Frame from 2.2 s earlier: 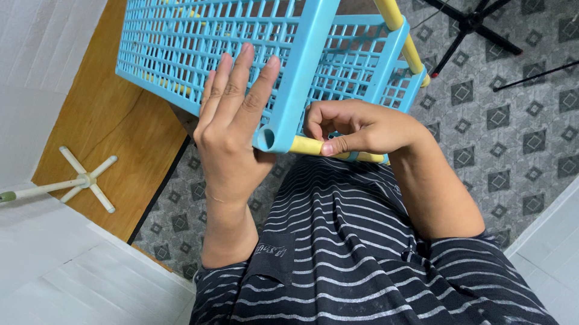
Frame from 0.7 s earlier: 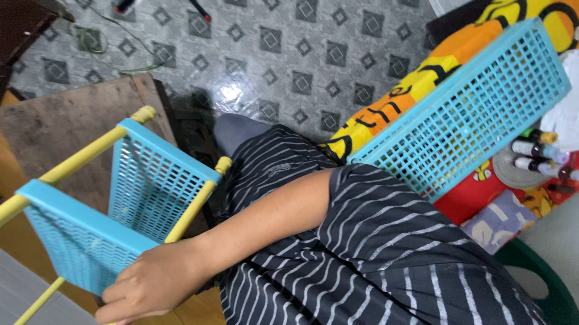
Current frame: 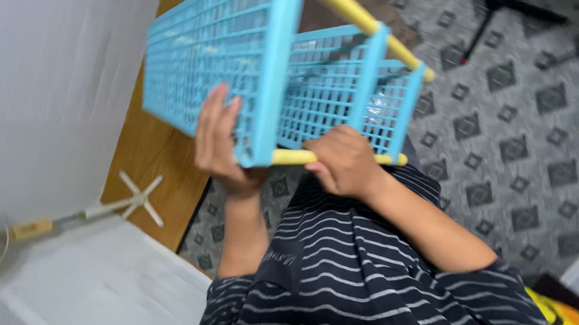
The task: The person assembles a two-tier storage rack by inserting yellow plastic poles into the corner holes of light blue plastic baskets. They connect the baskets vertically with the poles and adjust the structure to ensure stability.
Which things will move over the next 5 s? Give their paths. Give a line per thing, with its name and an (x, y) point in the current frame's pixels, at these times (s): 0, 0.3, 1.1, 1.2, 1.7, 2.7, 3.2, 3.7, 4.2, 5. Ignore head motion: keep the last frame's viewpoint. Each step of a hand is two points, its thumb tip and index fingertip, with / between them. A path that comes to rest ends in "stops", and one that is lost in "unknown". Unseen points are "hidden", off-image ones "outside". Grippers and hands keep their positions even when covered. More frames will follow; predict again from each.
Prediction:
light blue plastic basket rack with yellow poles: (276, 81) (260, 85) (256, 96) (251, 99) (216, 102) (248, 104) (271, 98) (263, 112) (273, 110) (283, 117)
left hand: (258, 129)/(235, 96) (249, 149)/(203, 131) (265, 164)/(275, 173) (263, 179)/(267, 181) (283, 169)/(278, 187) (329, 187)/(326, 191) (278, 249)/(247, 193) (302, 190)/(287, 139) (311, 205)/(282, 139) (296, 204)/(276, 142)
right hand: (303, 166)/(303, 148) (297, 167)/(303, 152) (299, 175)/(307, 148) (300, 179)/(309, 156) (384, 89)/(344, 80) (330, 217)/(305, 176) (327, 207)/(342, 200) (290, 195)/(288, 185) (292, 197)/(308, 193) (303, 184)/(302, 179)

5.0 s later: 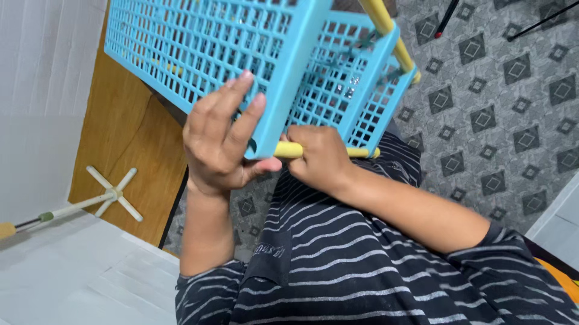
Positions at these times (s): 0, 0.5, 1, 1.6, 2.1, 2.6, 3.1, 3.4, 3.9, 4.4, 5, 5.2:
light blue plastic basket rack with yellow poles: (267, 68) (270, 66) (266, 67) (272, 58) (278, 56) (277, 47) (275, 48) (274, 37) (262, 38) (268, 37) (280, 48) (273, 46)
left hand: (287, 166)/(261, 92) (276, 162)/(268, 92) (268, 160)/(264, 85) (270, 121)/(249, 63) (279, 79)/outside (194, 41)/outside outside (209, 36)/outside (307, 52)/outside outside (285, 25)/outside (281, 33)/outside
right hand: (289, 149)/(288, 143) (283, 185)/(298, 173) (274, 147)/(275, 143) (290, 134)/(283, 111) (355, 72)/(346, 67) (300, 92)/(291, 76) (363, 113)/(355, 115) outside (359, 39)/(350, 55) (328, 33)/(333, 52) (376, 50)/(377, 66) (333, 62)/(348, 77)

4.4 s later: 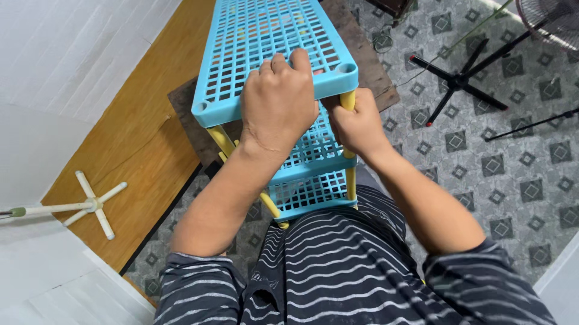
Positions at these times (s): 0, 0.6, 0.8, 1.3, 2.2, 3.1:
light blue plastic basket rack with yellow poles: (285, 90) (291, 98) (287, 97) (288, 119) (290, 117) (290, 115)
left hand: (312, 71)/(295, 68) (298, 85)/(297, 58) (294, 90)/(294, 62) (302, 78)/(306, 71) (302, 73)/(307, 68) unknown
right hand: (327, 98)/(328, 111) (356, 113)/(357, 126) (327, 117)/(336, 130) (329, 112)/(338, 120) (334, 115)/(341, 122) (332, 99)/(333, 98)

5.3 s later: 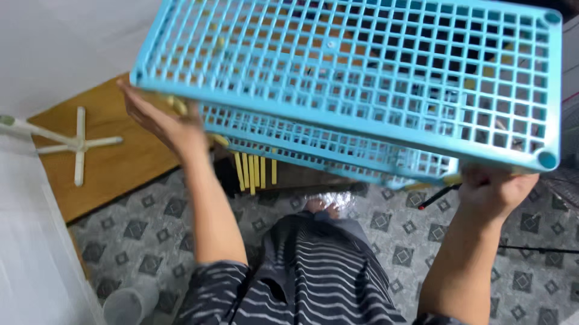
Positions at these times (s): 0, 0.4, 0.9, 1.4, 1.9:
light blue plastic basket rack with yellow poles: (339, 90) (344, 73) (330, 74) (354, 114) (358, 125)
left hand: (191, 86)/(122, 86) (238, 128)/(236, 127) (377, 139)/(374, 136) (430, 171)/(423, 157) (290, 155)/(282, 125)
right hand: (501, 155)/(488, 166) (488, 104)/(559, 74) (362, 176)/(368, 140) (390, 186)/(382, 173) (390, 185)/(382, 182)

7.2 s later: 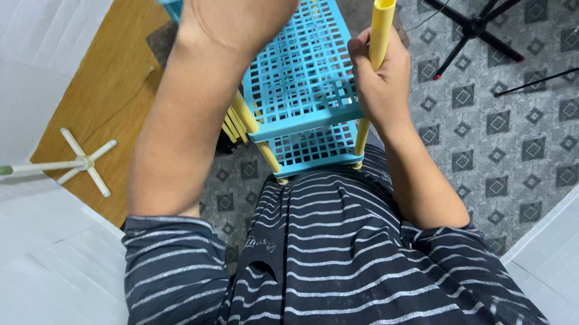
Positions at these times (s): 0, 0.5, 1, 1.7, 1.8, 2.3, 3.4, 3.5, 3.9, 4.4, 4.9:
light blue plastic basket rack with yellow poles: (299, 77) (297, 64) (294, 43) (288, 4) (286, 5) (274, 2) outside outside outside (267, 21) (267, 14)
right hand: (352, 42)/(358, 51) (357, 52)/(354, 58) (386, 47)/(364, 67) (288, 99)/(287, 94) (282, 108)/(281, 101) (314, 128)/(313, 113) outside outside outside (408, 26)/(407, 13) (400, 24)/(401, 10)

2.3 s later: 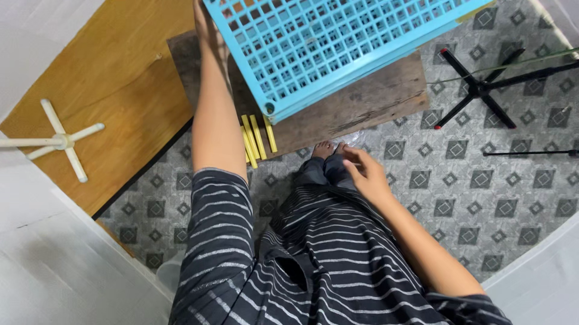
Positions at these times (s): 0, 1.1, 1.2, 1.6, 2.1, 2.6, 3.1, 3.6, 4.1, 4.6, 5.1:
light blue plastic basket rack with yellow poles: (335, 36) (345, 22) (344, 26) (335, 28) (323, 51) (335, 49) (339, 54) (337, 42) (336, 44) (327, 69) (349, 63)
left hand: outside (217, 60)/(218, 47) (210, 58)/(219, 51) (194, 54)/(208, 55) (203, 53)/(188, 51) (378, 75)/(381, 60) (377, 78)/(376, 63) (383, 82)/(381, 61) (397, 82)/(388, 61) (444, 121)/(437, 127) outside/(467, 19)
right hand: (345, 163)/(346, 149) outside outside (519, 8)/(479, 2) (449, 93)/(451, 82) (446, 91)/(450, 80) (445, 95)/(457, 82) (475, 78)/(469, 65) (440, 11)/(437, 8) (427, 33)/(426, 29) (437, 24)/(425, 22)

